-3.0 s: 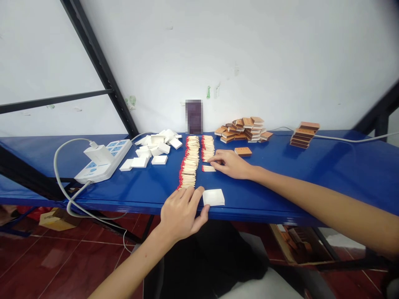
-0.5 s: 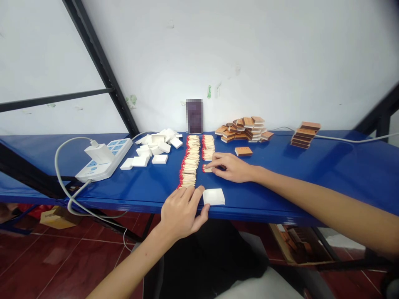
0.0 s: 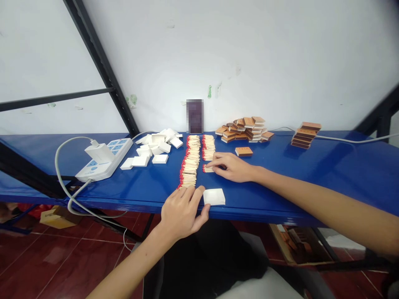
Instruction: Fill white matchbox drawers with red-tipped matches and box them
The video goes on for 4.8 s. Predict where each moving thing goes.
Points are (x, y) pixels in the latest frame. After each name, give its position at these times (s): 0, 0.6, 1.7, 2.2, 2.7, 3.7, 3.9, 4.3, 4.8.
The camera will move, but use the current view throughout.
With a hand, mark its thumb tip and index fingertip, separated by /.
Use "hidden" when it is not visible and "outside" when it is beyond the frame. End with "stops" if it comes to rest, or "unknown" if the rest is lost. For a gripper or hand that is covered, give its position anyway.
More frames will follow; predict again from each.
small bunch of red-tipped matches: (209, 169) (209, 169) (209, 171) (210, 170) (212, 170) (210, 194) (210, 195) (210, 196) (212, 199)
right hand: (214, 168)/(205, 169) (214, 167)/(206, 168) (209, 172)/(212, 171) (213, 170)/(214, 169) (213, 172)/(215, 175) (212, 193)/(213, 195) (214, 192)/(213, 194) (214, 197)/(215, 197) (217, 173)/(215, 174)

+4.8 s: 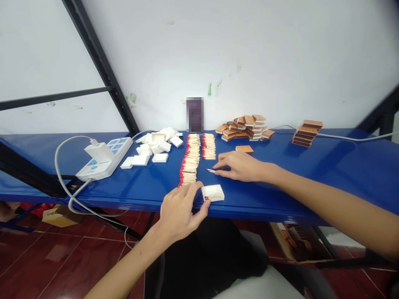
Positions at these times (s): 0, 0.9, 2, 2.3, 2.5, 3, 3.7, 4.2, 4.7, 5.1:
red-tipped match: (212, 171) (210, 191) hidden hidden hidden hidden hidden hidden hidden hidden
right hand: (217, 172)/(216, 172) (217, 191)/(217, 193) (213, 179)/(210, 182) (215, 160)/(212, 159) (215, 161)/(211, 162) (214, 162)/(213, 164) (214, 163)/(210, 159) (215, 163)/(209, 160) (218, 163)/(210, 164) (219, 160)/(208, 157)

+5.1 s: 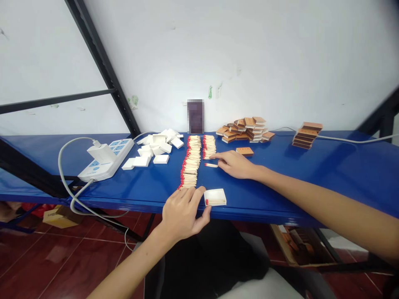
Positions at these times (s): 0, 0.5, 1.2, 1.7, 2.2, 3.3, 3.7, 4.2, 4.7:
right hand: (219, 161)/(208, 159) (219, 162)/(209, 160) (219, 163)/(209, 160) (220, 165)/(211, 162) (220, 162)/(210, 161) (216, 162)/(209, 158) (214, 162)/(208, 159) (216, 162)/(210, 162) (209, 168)/(211, 167)

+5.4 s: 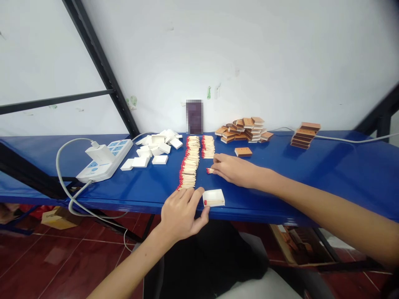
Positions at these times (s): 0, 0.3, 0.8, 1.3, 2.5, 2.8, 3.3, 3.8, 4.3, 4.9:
small bunch of red-tipped matches: (211, 171) (212, 171) (212, 171) (212, 172) (211, 170) (212, 169) (212, 171) (213, 171) (215, 173) (213, 195)
right hand: (213, 171)/(217, 175) (213, 171)/(217, 173) (214, 171)/(218, 173) (218, 171)/(218, 174) (213, 170)/(214, 171) (215, 169)/(219, 173) (218, 171)/(217, 172) (216, 173)/(218, 172) (213, 175)/(218, 178) (215, 196)/(217, 199)

